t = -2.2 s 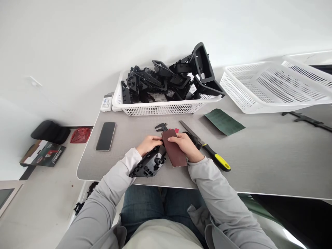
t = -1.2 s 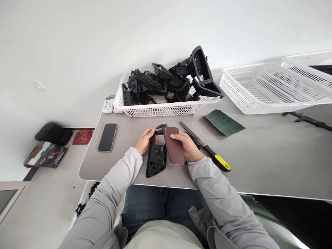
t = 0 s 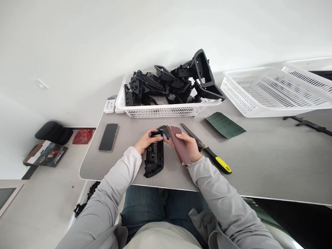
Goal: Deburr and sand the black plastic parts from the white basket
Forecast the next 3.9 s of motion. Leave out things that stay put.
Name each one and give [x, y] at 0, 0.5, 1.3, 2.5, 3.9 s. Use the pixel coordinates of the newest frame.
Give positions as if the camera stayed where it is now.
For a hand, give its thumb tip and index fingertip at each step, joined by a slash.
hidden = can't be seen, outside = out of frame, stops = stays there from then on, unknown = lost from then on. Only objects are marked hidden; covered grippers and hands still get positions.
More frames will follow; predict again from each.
reddish-brown sandpaper: [180, 145] [178, 148] [174, 149] [177, 148] [176, 155]
left hand: [164, 138]/[158, 132] [163, 139]/[155, 137] stops
right hand: [175, 134]/[174, 135] [173, 137]/[172, 136] [168, 141]/[166, 140] [171, 139]/[169, 138] [169, 146]/[170, 148]

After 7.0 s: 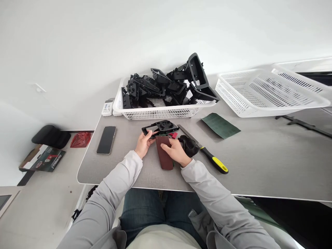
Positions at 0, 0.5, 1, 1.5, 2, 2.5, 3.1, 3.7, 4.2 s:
black plastic switch panel: [161, 128] [162, 129] [162, 129] [158, 131] [157, 131] stops
reddish-brown sandpaper: [164, 152] [167, 150] [165, 151] [172, 147] [179, 143] [176, 144] [165, 152] [168, 155] [180, 142]
left hand: [153, 130]/[150, 132] [154, 130]/[151, 133] [153, 129]/[152, 132] [142, 126]/[145, 132] [155, 133]/[152, 132] [157, 138]/[157, 130] [154, 132]/[156, 135] [154, 132]/[157, 134] [156, 135]/[154, 133]

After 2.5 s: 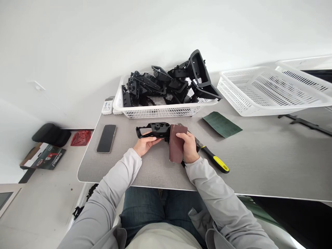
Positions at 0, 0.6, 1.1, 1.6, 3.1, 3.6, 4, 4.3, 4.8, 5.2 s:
black plastic switch panel: [155, 130] [156, 129] [157, 129] [155, 130] [145, 130] stops
reddish-brown sandpaper: [177, 143] [165, 151] [168, 154] [180, 141] [167, 151] [167, 152] [166, 153] [175, 145] [173, 148] [171, 148]
left hand: [157, 137]/[157, 129] [155, 131]/[156, 134] [154, 131]/[157, 133] [156, 134]/[154, 132] [157, 133]/[159, 133] [157, 133]/[159, 134] [157, 133]/[159, 134] [157, 135]/[159, 135] [161, 139]/[161, 136] [159, 136]/[159, 132]
right hand: [177, 134]/[176, 133] [162, 142]/[162, 144] [163, 143]/[163, 145] [180, 130]/[181, 133] [164, 143]/[163, 144] [164, 144]/[165, 148] [163, 145]/[166, 149] [173, 136]/[173, 136] [171, 137]/[170, 138] [168, 139]/[167, 139]

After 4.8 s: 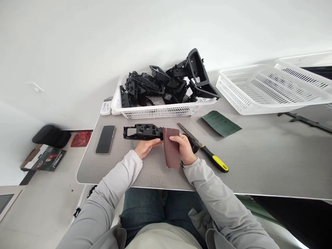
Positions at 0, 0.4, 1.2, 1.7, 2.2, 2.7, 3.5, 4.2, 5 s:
black plastic switch panel: [144, 132] [143, 131] [142, 130] [143, 130] [150, 134] [154, 131] [152, 128] [138, 126] [150, 129]
left hand: [160, 139]/[160, 136] [158, 136]/[158, 132] [158, 135]/[158, 134] [157, 134]/[158, 134] [158, 138]/[156, 138] [160, 137]/[158, 137] [161, 139]/[158, 135] [157, 133]/[153, 133] [157, 135]/[153, 135]
right hand: [169, 137]/[169, 138] [167, 139]/[165, 140] [166, 141]/[165, 144] [169, 138]/[169, 140] [170, 135]/[168, 136] [170, 134]/[172, 138] [171, 136]/[172, 138] [164, 143]/[165, 147] [170, 138]/[169, 139]

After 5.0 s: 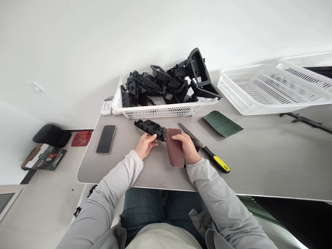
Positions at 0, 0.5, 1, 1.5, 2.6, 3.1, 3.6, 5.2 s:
black plastic switch panel: [150, 129] [159, 132] [160, 131] [163, 129] [165, 129] [165, 129] [161, 129] [161, 128]
reddish-brown sandpaper: [175, 147] [177, 145] [175, 147] [174, 146] [165, 156] [166, 155] [172, 149] [167, 155]
left hand: [158, 135]/[154, 135] [161, 142]/[160, 137] [162, 142]/[161, 135] [153, 131]/[154, 126] [156, 135]/[159, 130] [156, 134]/[158, 131] [158, 138]/[150, 133] [154, 140]/[149, 134]
right hand: [171, 138]/[170, 139] [176, 135]/[176, 136] [175, 137]/[174, 137] [173, 136]/[172, 135] [161, 147]/[162, 149] [162, 147]/[161, 149] [170, 138]/[169, 139] [164, 146]/[168, 149]

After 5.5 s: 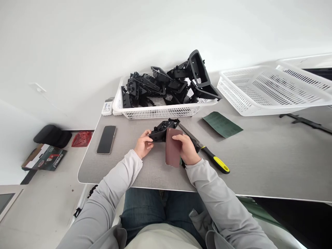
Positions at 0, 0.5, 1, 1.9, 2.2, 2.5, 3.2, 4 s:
reddish-brown sandpaper: [174, 147] [181, 143] [179, 144] [167, 155] [168, 156] [173, 147] [172, 147] [167, 156]
left hand: [152, 141]/[149, 134] [160, 140]/[152, 134] [161, 139]/[155, 128] [158, 134]/[153, 130] [159, 134]/[153, 130] [155, 132]/[151, 128] [160, 137]/[153, 127] [158, 136]/[153, 129]
right hand: [173, 137]/[173, 138] [181, 132]/[180, 135] [179, 133]/[180, 137] [165, 146]/[168, 150] [165, 147]/[168, 150] [172, 138]/[171, 138] [171, 137]/[170, 136] [164, 145]/[164, 148]

